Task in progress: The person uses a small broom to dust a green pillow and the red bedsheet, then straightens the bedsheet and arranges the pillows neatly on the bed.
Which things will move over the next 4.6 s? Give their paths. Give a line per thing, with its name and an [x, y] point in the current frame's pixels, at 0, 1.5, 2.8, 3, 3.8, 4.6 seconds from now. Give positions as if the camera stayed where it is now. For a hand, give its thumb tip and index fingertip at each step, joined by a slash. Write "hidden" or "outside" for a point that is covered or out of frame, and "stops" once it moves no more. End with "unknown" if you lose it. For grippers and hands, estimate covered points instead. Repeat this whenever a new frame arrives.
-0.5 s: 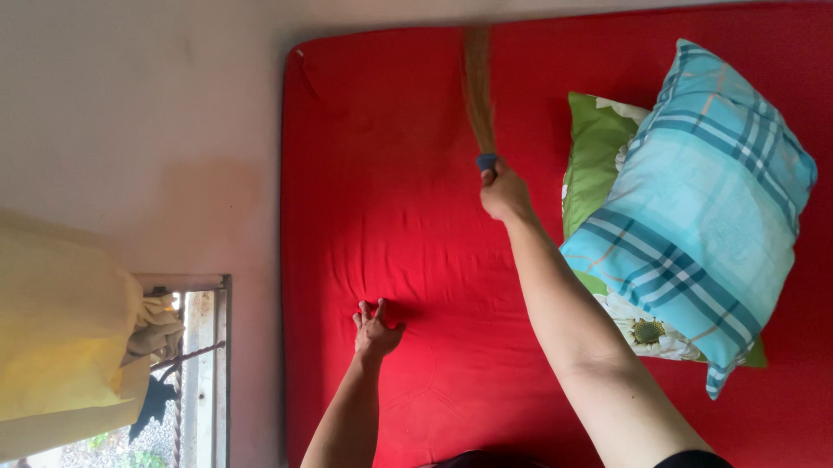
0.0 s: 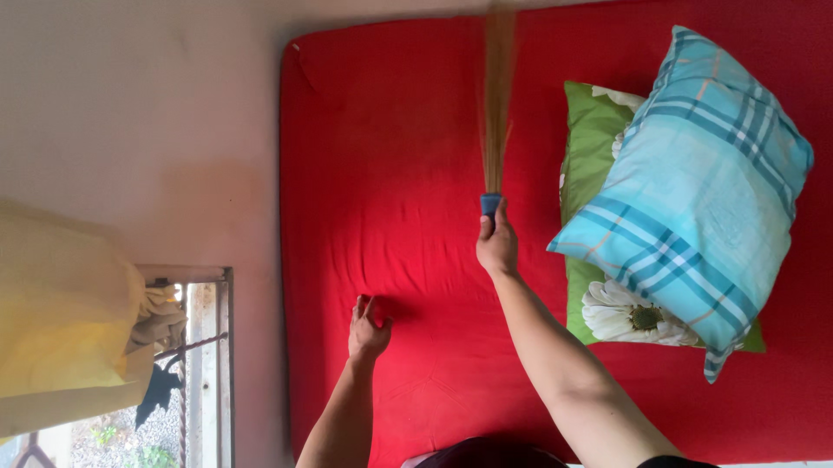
small stick broom with blue handle: [495, 130] [511, 171] [405, 188] [431, 182] [461, 247] [437, 306]
left hand: [391, 317]/[371, 294] [381, 369]/[362, 352] [379, 363]/[360, 348] [377, 364]/[360, 348] [375, 406]/[357, 394] [411, 451]/[392, 441]
right hand: [483, 217]/[502, 197] [504, 255]/[520, 235] [462, 273]/[465, 247] [464, 264]/[471, 240] [508, 329]/[517, 319] [524, 355]/[526, 340]

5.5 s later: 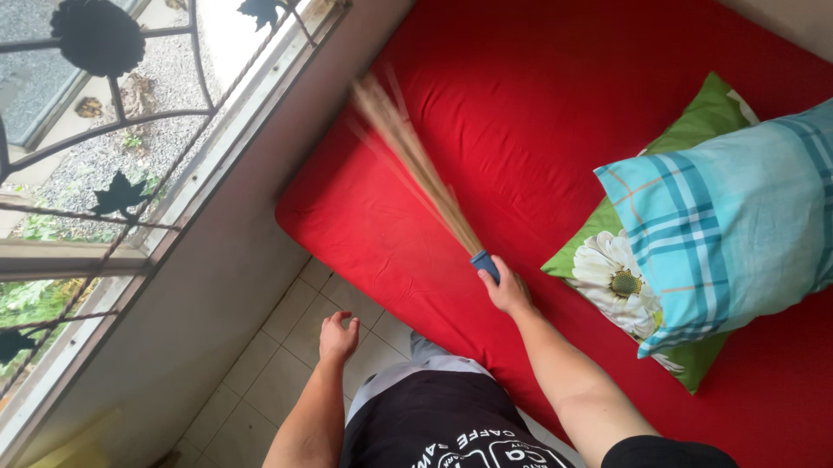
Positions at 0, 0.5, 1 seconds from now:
small stick broom with blue handle: [429, 182] [387, 290] [427, 264]
left hand: [355, 320]/[348, 315] [350, 348]/[343, 342] [351, 391]/[344, 384]
right hand: [482, 273]/[493, 259] [465, 335]/[471, 316] [475, 350]/[488, 329]

